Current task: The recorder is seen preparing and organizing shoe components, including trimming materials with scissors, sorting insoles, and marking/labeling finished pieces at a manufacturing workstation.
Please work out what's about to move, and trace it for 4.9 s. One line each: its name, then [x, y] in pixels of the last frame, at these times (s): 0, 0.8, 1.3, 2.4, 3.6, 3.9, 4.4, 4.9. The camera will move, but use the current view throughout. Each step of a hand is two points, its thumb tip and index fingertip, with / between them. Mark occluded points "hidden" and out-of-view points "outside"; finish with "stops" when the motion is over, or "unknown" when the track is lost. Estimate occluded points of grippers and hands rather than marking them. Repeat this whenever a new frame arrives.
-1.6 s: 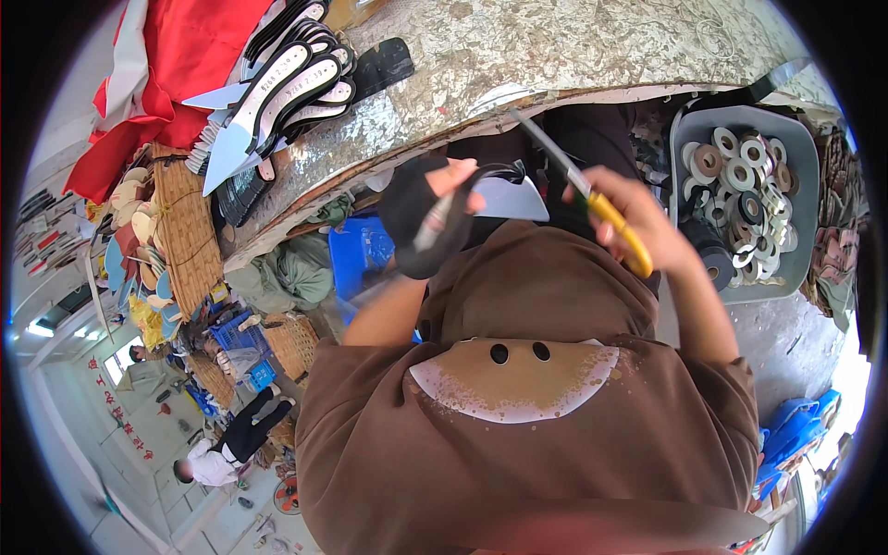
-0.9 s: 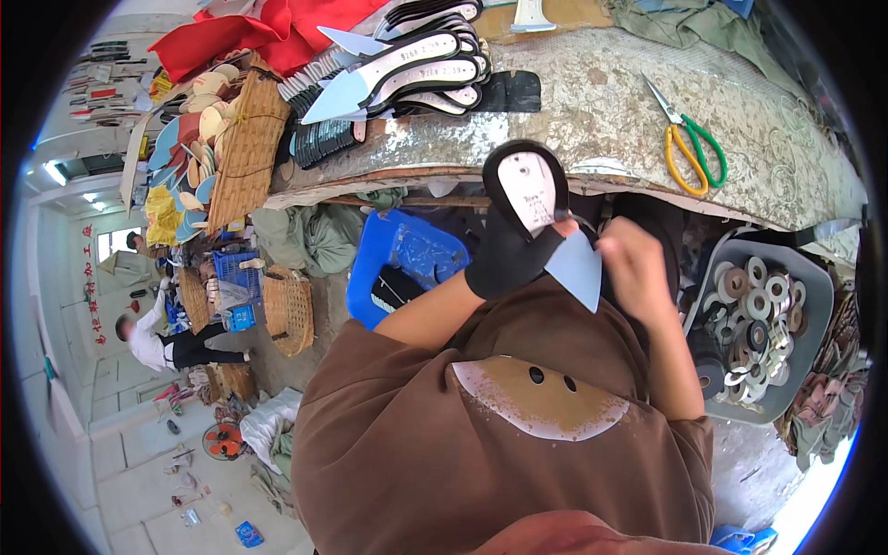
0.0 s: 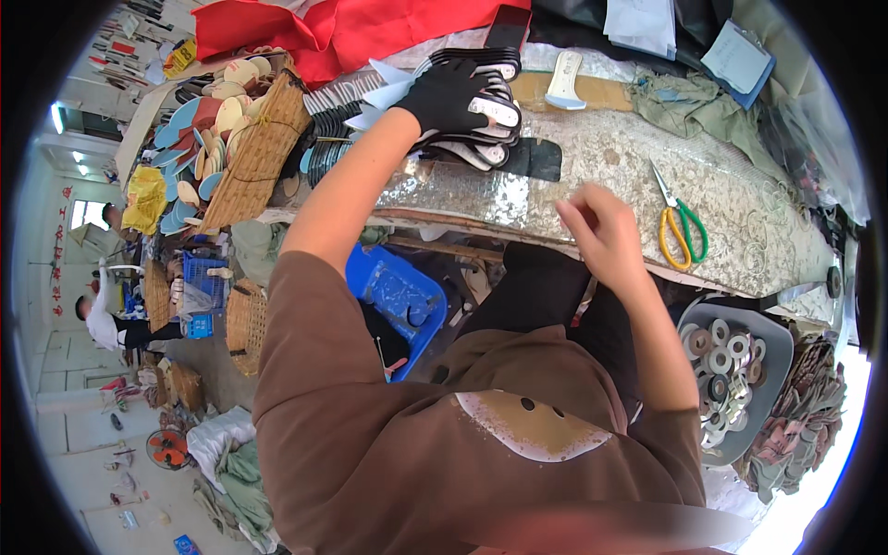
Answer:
black-edged insole with blue toe: [451, 108] [438, 131] [440, 129] [445, 136] hidden hidden hidden hidden
stack of black-edged insoles: [465, 111] [465, 111] [465, 111] [468, 157] [461, 138] [472, 144] [474, 143] [482, 145]
left hand: [493, 123]/[483, 81] [435, 185]/[443, 145] [446, 181]/[429, 146] [439, 205]/[426, 150] [453, 189]/[439, 132] [460, 206]/[423, 143] [466, 196]/[439, 138] [466, 197]/[446, 114]
right hand: [561, 206]/[575, 213] [462, 155]/[472, 121] [492, 148]/[505, 137] [466, 150]/[486, 111] [474, 150]/[490, 122] [469, 144]/[492, 135] [477, 126]/[473, 86] [507, 115]/[507, 98]

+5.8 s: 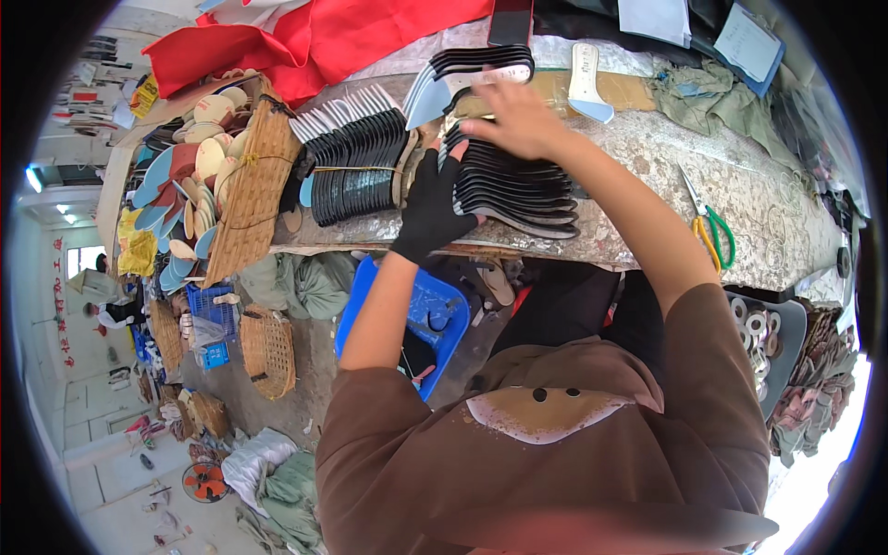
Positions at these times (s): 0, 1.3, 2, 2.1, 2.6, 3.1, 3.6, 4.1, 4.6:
pale rubber band: hidden hidden hidden hidden hidden hidden hidden [772, 229] [770, 197]
left hand: [478, 219]/[459, 144] [485, 217]/[452, 125] [474, 220]/[458, 138] [476, 221]/[461, 135] [480, 219]/[476, 136] [496, 213]/[493, 148] [531, 101]/[515, 102] [541, 106]/[519, 106] [546, 103]/[530, 102]
right hand: [459, 151]/[475, 111] [502, 92]/[510, 97] [537, 165]/[544, 123] [528, 249]/[537, 174] [468, 116]/[473, 79] [497, 115]/[515, 98] [529, 162]/[534, 128] [766, 236]/[770, 229] [769, 180]/[765, 171]

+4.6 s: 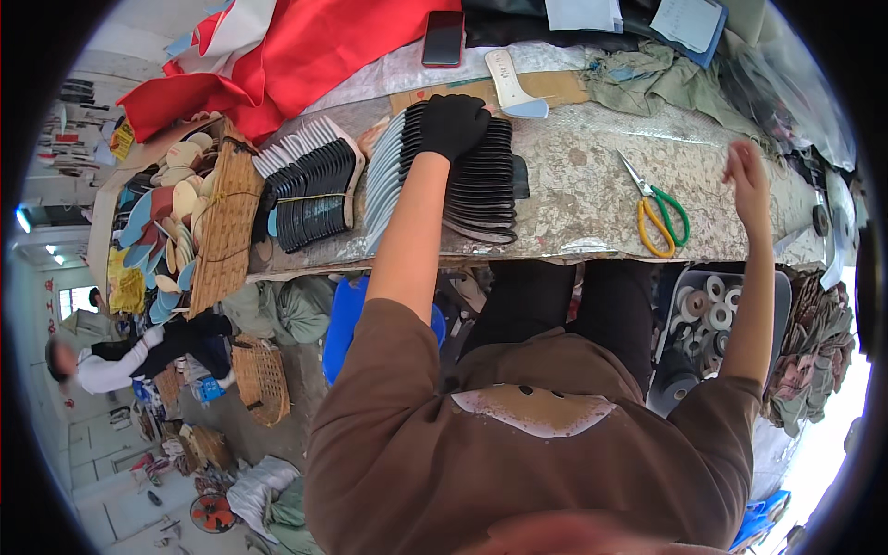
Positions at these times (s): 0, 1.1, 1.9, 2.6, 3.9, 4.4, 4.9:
stack of black-edged insoles: [455, 178] [444, 170] [434, 159] [434, 171] [453, 169] stops
pale rubber band: [727, 169] [493, 121] [467, 166] [479, 167] [457, 160] stops
left hand: [491, 109]/[477, 110] [470, 102]/[453, 109] [433, 81]/[425, 96] [436, 96]/[414, 107] [523, 250]/[529, 236] [614, 268]/[625, 259] [770, 338]/[781, 309]
right hand: [728, 153]/[724, 145] [490, 144]/[517, 137] [461, 291]/[461, 265] [485, 287]/[486, 245] [815, 227]/[817, 213] unknown

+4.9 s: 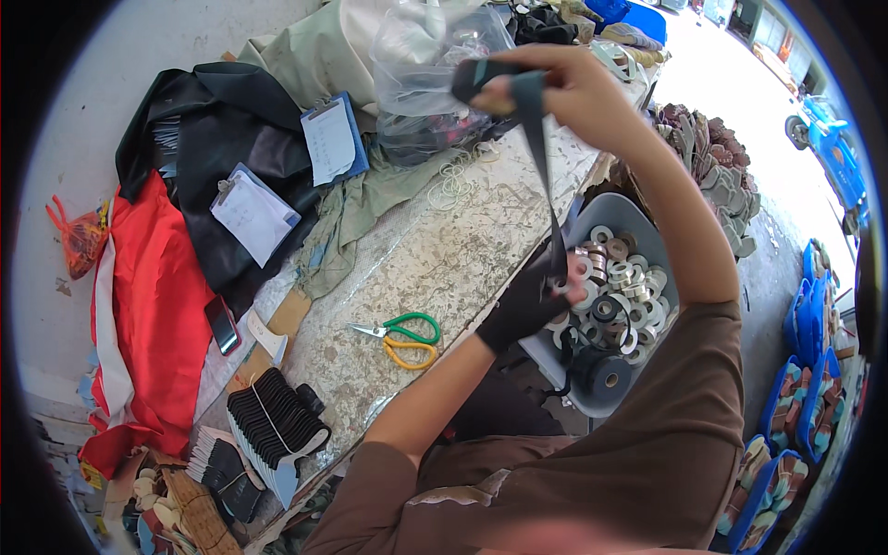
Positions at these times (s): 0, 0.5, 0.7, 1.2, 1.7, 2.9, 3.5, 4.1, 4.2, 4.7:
roll of black tape with loose tail: [486, 83] [481, 270] [464, 340] [420, 22] hidden hidden hidden hidden hidden hidden
clear plastic bag of scraps: [437, 90] [437, 90] [437, 90] [437, 90] [437, 90] [758, 309] [686, 456] [677, 441] [678, 422] [686, 335]
left hand: [573, 307]/[566, 268] [489, 350]/[495, 346] [471, 356]/[472, 332] [370, 416]/[370, 399] [373, 417]/[371, 402] [444, 477]/[444, 464] [510, 447]/[521, 433] [540, 450]/[550, 435] stops
right hand: [496, 93]/[487, 68] [516, 314]/[494, 246] [457, 371]/[432, 338] [435, 13]/outside [492, 84]/[535, 34] unknown

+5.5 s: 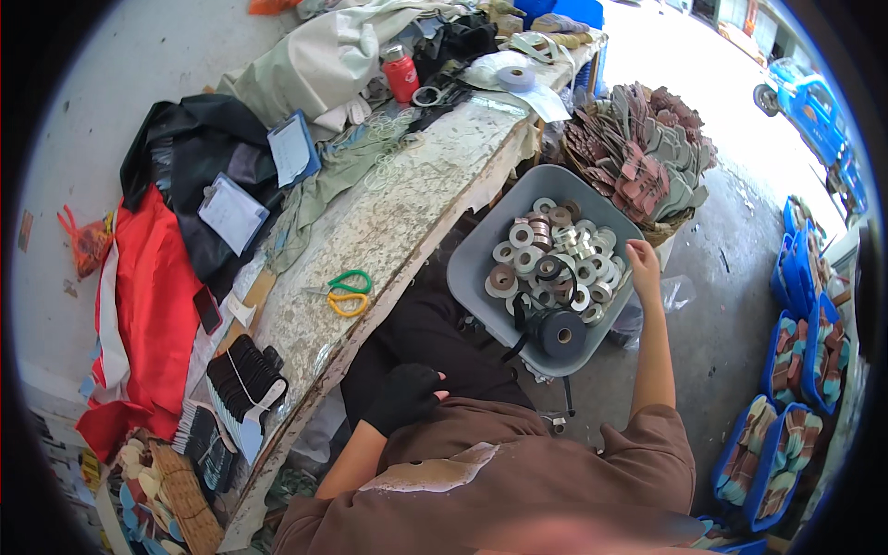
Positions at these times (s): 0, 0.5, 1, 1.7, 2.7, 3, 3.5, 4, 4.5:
white paper sheet with handwriting: [547, 104] [547, 104] [547, 104] [547, 104] [547, 104] [550, 109] [544, 78] [287, 263] [259, 297]
left hand: [443, 396]/[439, 381] [321, 415]/[310, 403] [268, 436]/[227, 416] [267, 431]/[233, 416] [258, 437]/[231, 423] [258, 445]/[231, 437] [254, 399]/[233, 381] [281, 283]/[312, 265] [251, 315]/[257, 303]
right hand: [626, 249]/[629, 243] [435, 285]/[433, 275] [256, 335]/[234, 330] [193, 305]/[187, 297] [511, 127]/[511, 129] [566, 121]/[560, 126] [551, 68]/[547, 68] [332, 288]/[314, 257] [356, 317]/[337, 295]

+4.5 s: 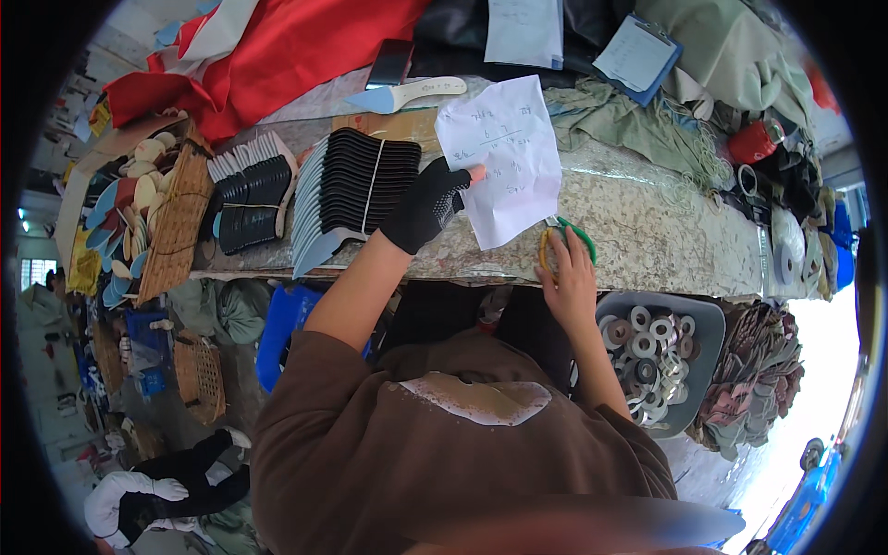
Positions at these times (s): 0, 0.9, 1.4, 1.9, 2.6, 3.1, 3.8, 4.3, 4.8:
scissors with green and yellow handles: [566, 236] [660, 233] stops
white paper sheet with handwriting: [502, 157] [435, 163] [380, 201] [395, 234] [522, 244] [521, 242] [521, 249] [529, 244] [532, 235]
blue clipboard with papers: [637, 58] [637, 58] [644, 62] [560, 199] [524, 233] [525, 233] [526, 243] [526, 240] [521, 227]
left hand: [477, 166]/[487, 150] [417, 181]/[408, 152] [375, 212]/[375, 198] [380, 239]/[388, 227] [533, 259]/[537, 218] [550, 267]/[542, 223] [553, 276]/[553, 227] [529, 244]/[509, 207] [489, 235]/[496, 214]
right hand: [545, 268]/[556, 235] [639, 107]/[646, 104] [661, 78]/[670, 85] [610, 226]/[613, 205] [549, 228]/[562, 204] [536, 169]/[542, 165] [540, 171]/[545, 168] [537, 173]/[542, 169] [574, 212]/[586, 195]

